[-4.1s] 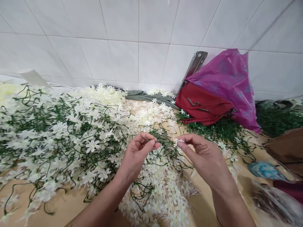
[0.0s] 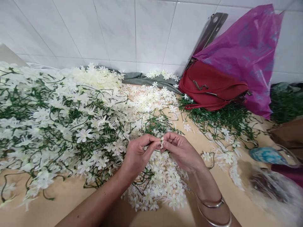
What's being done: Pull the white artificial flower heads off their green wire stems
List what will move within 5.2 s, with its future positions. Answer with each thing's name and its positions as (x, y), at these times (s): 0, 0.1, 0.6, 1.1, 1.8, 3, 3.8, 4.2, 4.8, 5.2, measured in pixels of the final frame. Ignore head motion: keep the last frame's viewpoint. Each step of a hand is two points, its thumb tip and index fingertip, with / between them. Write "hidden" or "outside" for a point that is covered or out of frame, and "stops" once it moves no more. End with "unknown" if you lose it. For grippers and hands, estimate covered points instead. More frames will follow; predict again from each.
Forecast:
white flower head: (162, 141) (162, 139) (188, 124) hidden hidden hidden hidden hidden hidden hidden
green wire stem: (158, 143) (158, 140) (147, 131) (150, 136) (153, 137) (156, 138) (157, 138) (154, 136) hidden hidden
left hand: (160, 143)/(162, 145) (160, 141)/(161, 143) (152, 133)/(150, 132) (152, 138)/(156, 129) (153, 138)/(153, 126) (156, 139)/(158, 138) (157, 140)/(159, 138) (153, 138)/(158, 136) (168, 155)/(166, 146) (168, 150)/(168, 150)
right hand: (162, 142)/(164, 143) (162, 140)/(164, 141) (187, 126)/(189, 125) (197, 133)/(195, 132) (160, 147)/(158, 138) (168, 134)/(171, 136) (162, 137)/(168, 138) (167, 134)/(173, 134) (181, 130)/(187, 129) (179, 129)/(185, 130)

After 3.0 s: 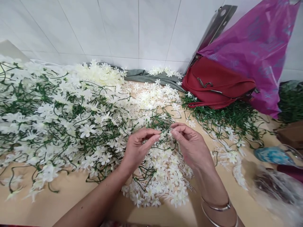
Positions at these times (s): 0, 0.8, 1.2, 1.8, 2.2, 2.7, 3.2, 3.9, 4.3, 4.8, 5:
white flower head: hidden hidden hidden hidden hidden (167, 138) (166, 148) (164, 148) (164, 147) (161, 151) (159, 149)
left hand: (159, 136)/(161, 135) (160, 137)/(162, 136) (156, 135)/(161, 133) (170, 153)/(169, 143) (170, 148)/(170, 148) (163, 140)/(165, 143) (166, 147)/(169, 150) (161, 150)/(167, 150) (160, 149)/(167, 150) (163, 155)/(166, 151) (163, 156)/(164, 150)
right hand: (171, 131)/(174, 133) (165, 134)/(171, 135) (170, 132)/(176, 131) (184, 127)/(191, 127) (182, 126)/(189, 127) (175, 143)/(183, 143) (169, 151)/(172, 153) (165, 149)/(165, 143) (166, 148)/(167, 152) (167, 152)/(164, 156) (165, 150)/(163, 156)

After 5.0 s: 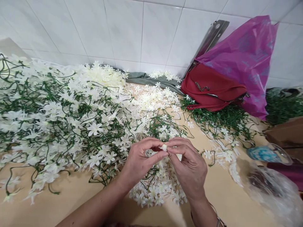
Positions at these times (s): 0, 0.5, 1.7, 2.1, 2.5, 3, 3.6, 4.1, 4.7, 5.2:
white flower head: (164, 148) (167, 148) (173, 165) (164, 177) (159, 176) (158, 175) (154, 169) (155, 171) (152, 168) hidden
pile of loose white flower heads: (160, 182) (160, 182) (160, 182) (160, 182) (160, 182) (160, 182) (160, 182) (160, 182) (160, 182) (167, 166)
left hand: (168, 154)/(168, 148) (164, 151)/(167, 151) (164, 155)/(155, 149) (162, 173)/(153, 164) (157, 173)/(150, 164) (156, 172)/(149, 167) (153, 166)/(146, 164) (152, 167)/(153, 166) (151, 167)/(151, 168) (90, 154)/(125, 136)
right hand: (169, 148)/(168, 153) (168, 149)/(171, 156) (173, 169)/(176, 165) (163, 178)/(166, 179) (160, 175)/(162, 177) (158, 173)/(160, 175) (154, 167)/(156, 169) (155, 168)/(157, 170) (155, 165)/(156, 167) (139, 211)/(130, 194)

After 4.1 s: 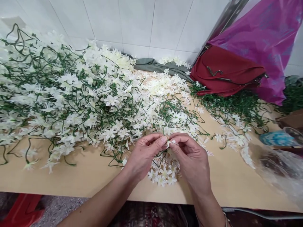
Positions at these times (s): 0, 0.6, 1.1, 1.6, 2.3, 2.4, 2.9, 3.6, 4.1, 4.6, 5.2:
heap of green stems with white flowers: (75, 101) (75, 101) (75, 101) (75, 101) (75, 101) (75, 101) (82, 99) (75, 100) (71, 98) (78, 96) (78, 96)
pile of loose white flower heads: (164, 168) (164, 168) (177, 147) (172, 138) (178, 138) (178, 138) (178, 138) (178, 138) (178, 138) (178, 138) (173, 138)
left hand: (168, 137)/(167, 139) (167, 137)/(166, 142) (109, 118)/(141, 106) (167, 161)/(173, 156) (165, 145)/(166, 146) (164, 143)/(165, 142) (164, 137)/(167, 139) (137, 123)/(147, 121) (133, 125)/(144, 123) (168, 160)/(183, 143) (158, 135)/(161, 117)
right hand: (169, 143)/(171, 144) (169, 140)/(170, 141) (151, 184)/(143, 168) (177, 144)/(171, 134) (189, 131)/(184, 127) (189, 131)/(185, 127) (188, 131)/(184, 127) (188, 133)/(184, 131) (189, 133)/(186, 131) (207, 129)/(208, 122) (183, 121)/(188, 109)

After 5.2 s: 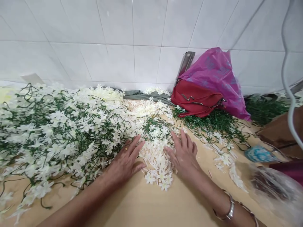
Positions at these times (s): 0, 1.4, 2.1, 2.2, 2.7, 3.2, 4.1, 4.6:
heap of green stems with white flowers: (65, 134) (54, 135) (53, 130) (54, 130) (49, 136) (66, 133) stops
green wire stem: hidden hidden hidden hidden hidden hidden (146, 148) (133, 143)
left hand: (143, 161)/(144, 142) (124, 161)/(131, 147) (114, 174)/(126, 156) (115, 172)/(127, 158) (128, 154)/(135, 142) (139, 149)/(144, 140) (149, 150)/(151, 144) (136, 142)/(137, 140)
right hand: (166, 144)/(171, 132) (155, 149)/(153, 140) (155, 148)/(153, 139) (155, 148)/(153, 140) (156, 147)/(154, 141) (163, 139)/(161, 137) (156, 148)/(152, 148) (155, 149)/(153, 147)

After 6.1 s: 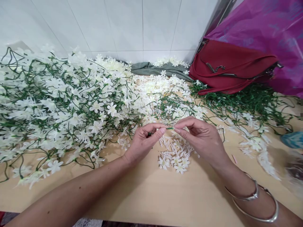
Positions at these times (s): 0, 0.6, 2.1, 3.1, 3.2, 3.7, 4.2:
green wire stem: (165, 129) (170, 122) (173, 124) (171, 124) (171, 124) (173, 121) (174, 124)
left hand: (165, 129)/(167, 131) (169, 131)/(175, 126) (177, 126)/(181, 125) (175, 126)/(175, 119) (174, 126)/(176, 117) (174, 122)/(176, 120) (176, 124)/(178, 125)
right hand: (176, 129)/(176, 128) (185, 119)/(185, 117) (180, 125)/(183, 122) (182, 123)/(181, 121) (184, 123)/(182, 124) (185, 122)/(186, 123) (181, 125)/(182, 126)

